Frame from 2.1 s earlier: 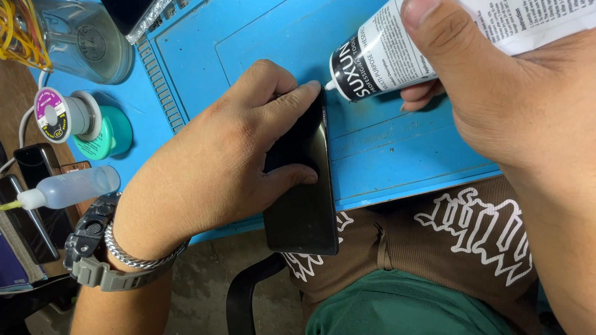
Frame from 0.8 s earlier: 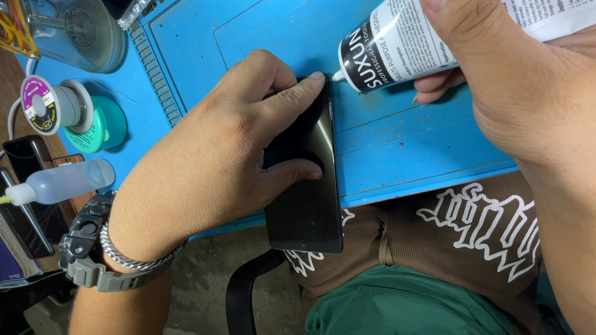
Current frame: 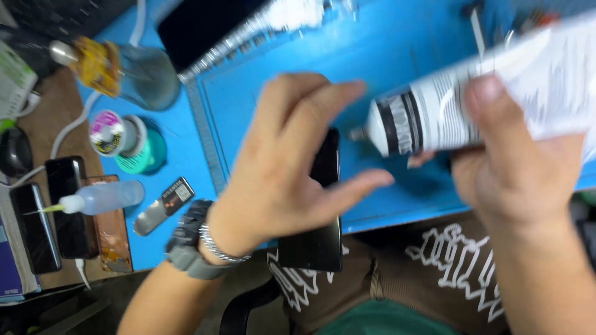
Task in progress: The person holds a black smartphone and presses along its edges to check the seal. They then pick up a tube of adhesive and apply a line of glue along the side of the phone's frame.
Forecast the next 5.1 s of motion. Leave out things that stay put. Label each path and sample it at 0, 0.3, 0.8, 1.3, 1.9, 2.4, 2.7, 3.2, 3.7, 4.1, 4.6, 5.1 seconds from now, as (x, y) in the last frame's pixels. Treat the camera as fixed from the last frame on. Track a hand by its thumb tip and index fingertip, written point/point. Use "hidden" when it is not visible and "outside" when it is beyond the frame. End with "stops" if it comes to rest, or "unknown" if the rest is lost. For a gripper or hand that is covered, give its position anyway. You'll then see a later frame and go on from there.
white SUXUN adhesive tube: (494, 98) (508, 152) (508, 159) (514, 178) (515, 179) (520, 136) (491, 117) (476, 98) (454, 105) stops
left hand: (387, 182)/(356, 91) (431, 205)/(424, 132) (430, 219)/(426, 148) (436, 229)/(438, 165) (442, 225)/(442, 169) (386, 219)/(375, 116) (312, 193)/(315, 150) (319, 195)/(324, 137) (320, 201)/(325, 138) stops
right hand: (473, 85)/(476, 69) (503, 140)/(506, 59) (497, 149)/(505, 75) (531, 160)/(475, 136) (555, 145)/(516, 137) (482, 123)/(492, 94) (428, 112)/(444, 113) (421, 94)/(464, 69) (418, 96)/(432, 89) (418, 95)/(430, 89) (417, 94)/(427, 92) (416, 96)/(426, 93)

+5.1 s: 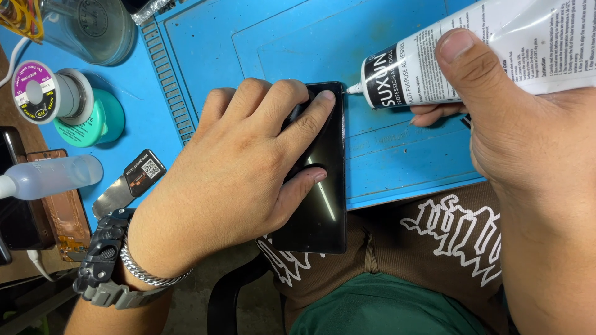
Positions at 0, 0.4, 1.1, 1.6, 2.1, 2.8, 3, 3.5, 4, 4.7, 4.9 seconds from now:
white SUXUN adhesive tube: (492, 51) (491, 52) (489, 53) (488, 53) (488, 57) (489, 55) (488, 57) (487, 60) stops
right hand: (451, 35)/(457, 34) (451, 35)/(453, 47) (449, 35)/(441, 63) (450, 31)/(440, 61) (450, 35)/(448, 53) (452, 31)/(452, 50) (449, 34)/(447, 53) (449, 37)/(443, 73) (449, 41)/(436, 87) (448, 43)/(435, 79) (447, 43)/(434, 88)

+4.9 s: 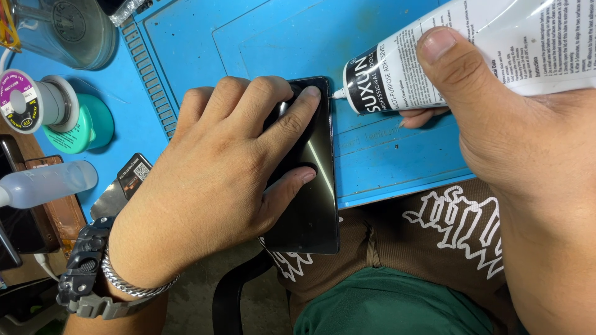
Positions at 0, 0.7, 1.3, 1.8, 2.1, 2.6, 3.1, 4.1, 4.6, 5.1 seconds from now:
white SUXUN adhesive tube: (475, 52) (474, 56) (474, 61) (474, 65) (473, 70) (475, 74) (476, 75) (476, 67) (475, 79) (473, 87)
right hand: (434, 31)/(423, 80) (434, 34)/(423, 79) (434, 37)/(419, 106) (433, 42)/(424, 104) (428, 49)/(428, 94) (429, 53)/(434, 93) (430, 56)/(433, 95) (432, 57)/(434, 87) (433, 65)/(434, 93) (434, 69)/(434, 97)

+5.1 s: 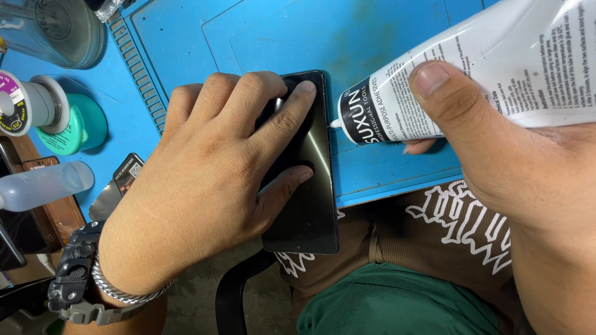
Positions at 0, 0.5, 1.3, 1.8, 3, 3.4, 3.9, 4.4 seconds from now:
white SUXUN adhesive tube: (473, 82) (472, 87) (472, 82) (472, 84) (471, 101) (469, 109) (470, 116) (470, 124)
right hand: (430, 64)/(431, 93) (430, 68)/(429, 95) (426, 68)/(428, 93) (424, 67)/(424, 94) (419, 82)/(431, 114) (416, 91)/(425, 140) (418, 99)/(424, 149) (419, 105)/(421, 158)

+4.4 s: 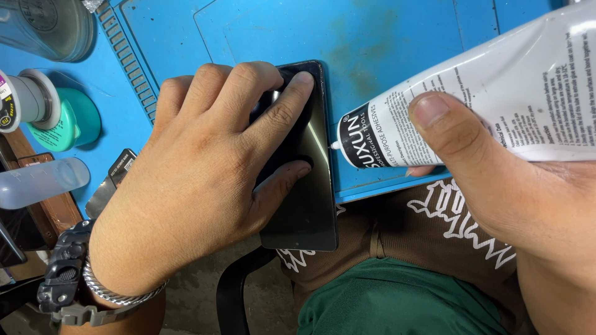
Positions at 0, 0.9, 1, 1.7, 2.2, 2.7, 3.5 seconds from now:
white SUXUN adhesive tube: (475, 114) (477, 127) (476, 128) (477, 131) (477, 142) (473, 149) (473, 160)
left hand: (298, 171)/(304, 76) (299, 169)/(303, 77) (298, 170)/(302, 78) (299, 171)/(303, 77) (300, 171)/(303, 76) (299, 169)/(303, 78) (305, 190)/(302, 76)
right hand: (421, 95)/(423, 151) (419, 115)/(417, 172) (418, 118)/(416, 174) (419, 125)/(415, 183) (420, 128)/(411, 182) (422, 136)/(406, 147) (422, 148)/(405, 115)

